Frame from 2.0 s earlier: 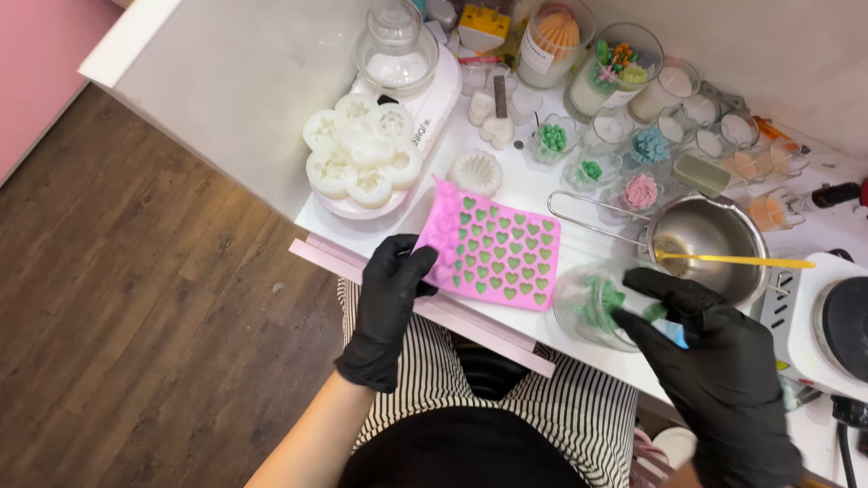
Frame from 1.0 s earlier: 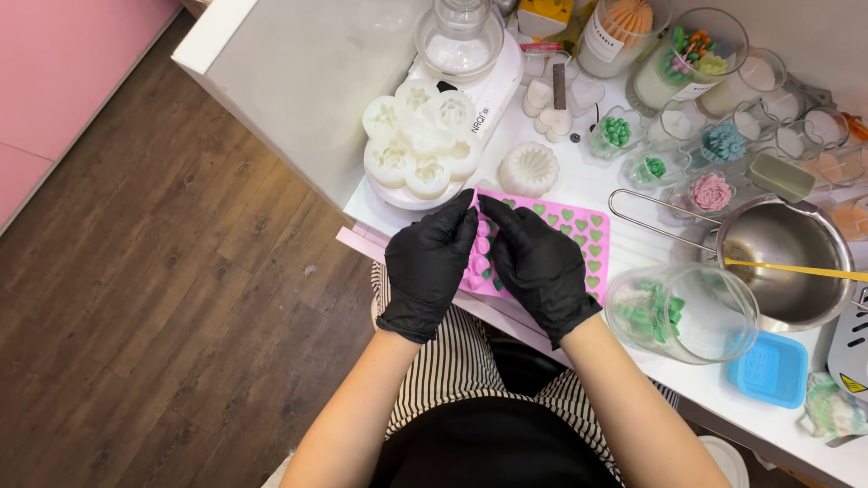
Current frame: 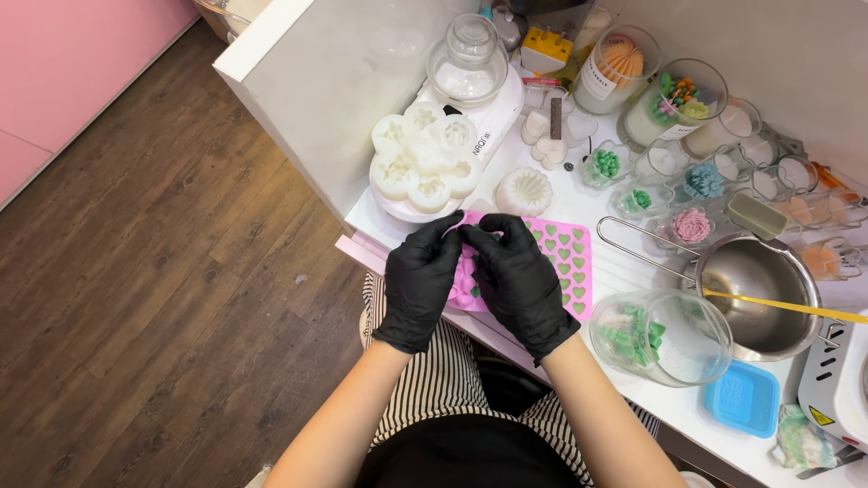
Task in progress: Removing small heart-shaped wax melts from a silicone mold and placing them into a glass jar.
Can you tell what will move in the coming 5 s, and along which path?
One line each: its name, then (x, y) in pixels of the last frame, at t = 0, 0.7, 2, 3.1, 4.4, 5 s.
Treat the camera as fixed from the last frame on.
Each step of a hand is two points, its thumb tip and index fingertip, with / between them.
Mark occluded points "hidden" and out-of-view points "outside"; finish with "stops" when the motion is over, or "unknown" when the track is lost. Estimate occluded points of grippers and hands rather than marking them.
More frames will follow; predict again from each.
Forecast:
left hand: (456, 240)/(457, 215) (450, 238)/(443, 222) (452, 239)/(446, 227) (456, 251)/(439, 239) (452, 272)/(443, 254) (443, 262)/(439, 242)
right hand: (480, 264)/(463, 233) (474, 266)/(461, 230) (490, 285)/(468, 254) (490, 289)/(460, 272) (489, 301)/(460, 285) (489, 297)/(458, 291)

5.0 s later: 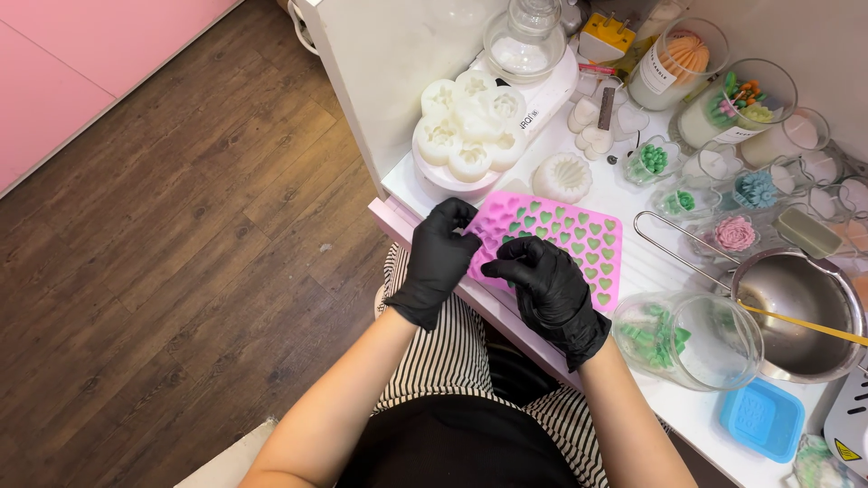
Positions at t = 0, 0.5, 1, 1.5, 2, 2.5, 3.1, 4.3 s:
left hand: (475, 237)/(474, 216) (475, 242)/(478, 220) (471, 256)/(471, 219) (463, 256)/(469, 219) (470, 258)/(462, 224) (484, 281)/(483, 272) (489, 272)/(491, 273) (506, 248)/(510, 236)
right hand: (517, 277)/(487, 266) (504, 279)/(478, 270) (508, 278)/(474, 267) (508, 278)/(478, 267) (528, 265)/(511, 249) (501, 284)/(513, 245) (501, 285)/(519, 244) (516, 269)/(526, 236)

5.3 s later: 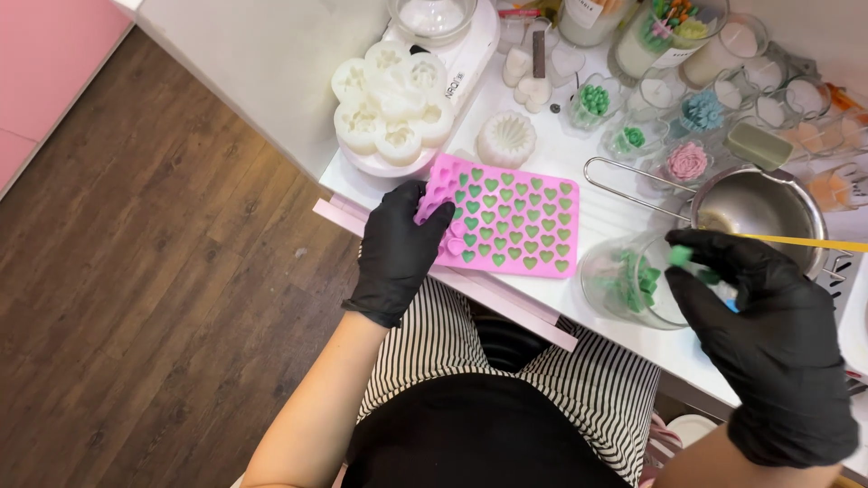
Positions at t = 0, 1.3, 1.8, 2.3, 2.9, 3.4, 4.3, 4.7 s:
pink silicone heart mold: (502, 217) (508, 215) (512, 225) (515, 220) (533, 211) (519, 220) (511, 220) (502, 228)
left hand: (450, 207)/(426, 187) (480, 207)/(477, 199) (493, 206)/(486, 194) (500, 206)/(485, 208) (511, 212)/(526, 179) (492, 190)/(487, 178) (465, 200)/(458, 187) (470, 199)/(463, 179)
right hand: (673, 284)/(680, 247) (506, 225)/(501, 200) (507, 229)/(507, 207) (508, 225)/(510, 206) (537, 206)/(523, 190) (538, 210)/(534, 189) (499, 255)/(490, 226) (490, 243)/(482, 203)

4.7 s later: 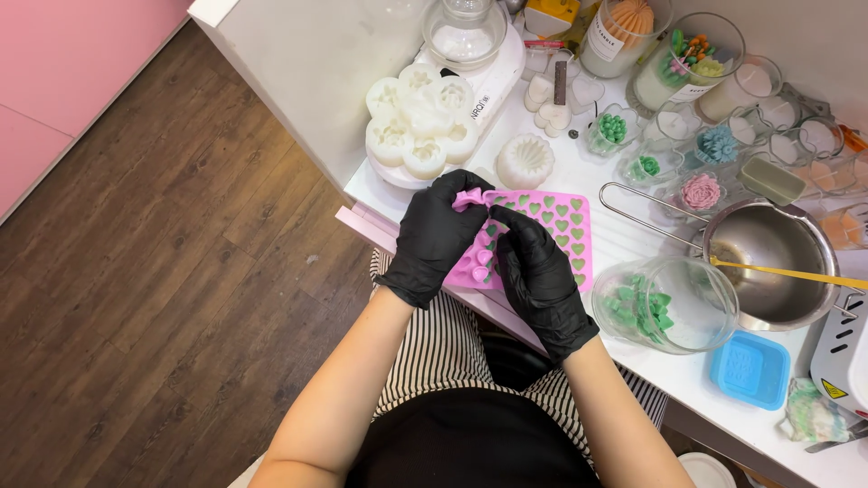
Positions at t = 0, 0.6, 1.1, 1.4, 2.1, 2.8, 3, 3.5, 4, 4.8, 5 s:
left hand: (486, 206)/(480, 187) (495, 195)/(490, 185) (487, 195)/(481, 185) (487, 195)/(482, 183) (486, 189)/(478, 183) (496, 214)/(491, 204) (494, 215)/(486, 195) (516, 220)/(511, 207) (468, 216)/(461, 198) (479, 221)/(486, 194) (479, 210)/(464, 187)
right hand: (503, 250)/(497, 211) (500, 263)/(485, 216) (501, 260)/(478, 230) (505, 260)/(492, 238) (505, 276)/(482, 265) (513, 241)/(521, 200) (510, 241)/(519, 201) (515, 234)/(518, 198) (661, 282)/(681, 246) (498, 253)/(485, 217) (504, 249)/(494, 212)

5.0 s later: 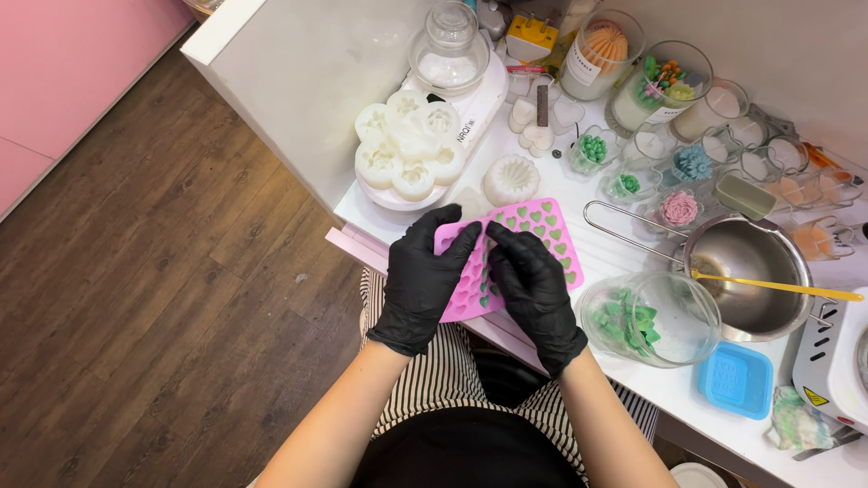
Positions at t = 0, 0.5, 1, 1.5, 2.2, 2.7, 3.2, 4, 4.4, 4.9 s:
green wax heart: hidden hidden hidden hidden (512, 260) (595, 301) hidden hidden hidden hidden
left hand: (473, 231)/(458, 209) (481, 245)/(473, 233) (491, 242)/(483, 239) (472, 236)/(459, 225) (501, 256)/(495, 245) (481, 245)/(473, 236) (469, 232)/(469, 208) (486, 230)/(482, 213) (486, 277)/(475, 247) (482, 261)/(479, 241)
right hand: (497, 267)/(487, 232) (501, 262)/(507, 221) (513, 262)/(518, 229) (569, 297)/(563, 257) (501, 281)/(514, 254) (571, 305)/(580, 267) (503, 280)/(502, 235) (499, 276)/(475, 248) (504, 273)/(495, 249) (488, 282)/(503, 241)

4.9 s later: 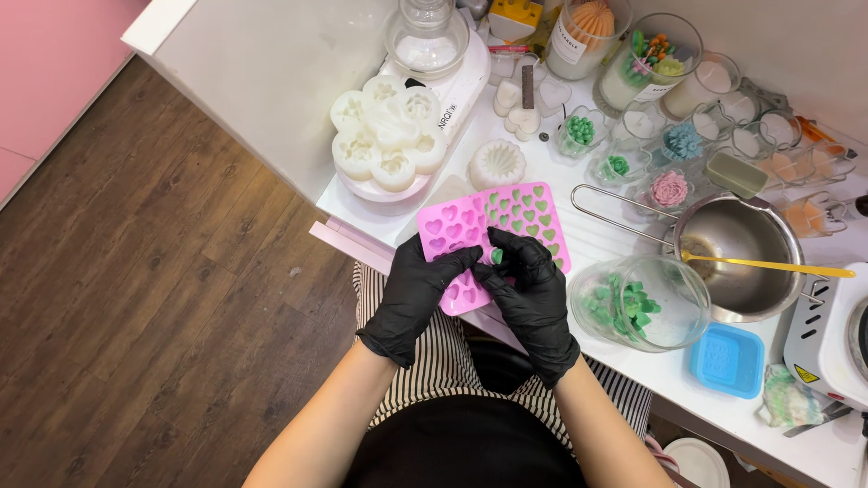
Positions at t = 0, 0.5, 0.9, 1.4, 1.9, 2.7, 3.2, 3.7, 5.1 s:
green wax heart: (496, 255) (526, 249) hidden hidden hidden hidden hidden hidden hidden
left hand: (471, 255)/(468, 234) (469, 246)/(474, 230) (459, 267)/(449, 239) (462, 248)/(456, 226) (465, 261)/(443, 219) (473, 260)/(470, 237) (468, 264)/(434, 218) (470, 259)/(455, 250) (447, 240)/(424, 219)
right hand: (478, 276)/(493, 234) (514, 257)/(509, 239) (639, 296)/(659, 267) (489, 283)/(468, 247) (484, 275)/(487, 246) (500, 272)/(500, 250) (634, 301)/(651, 263) (480, 299)/(482, 267) (644, 314)/(680, 291)

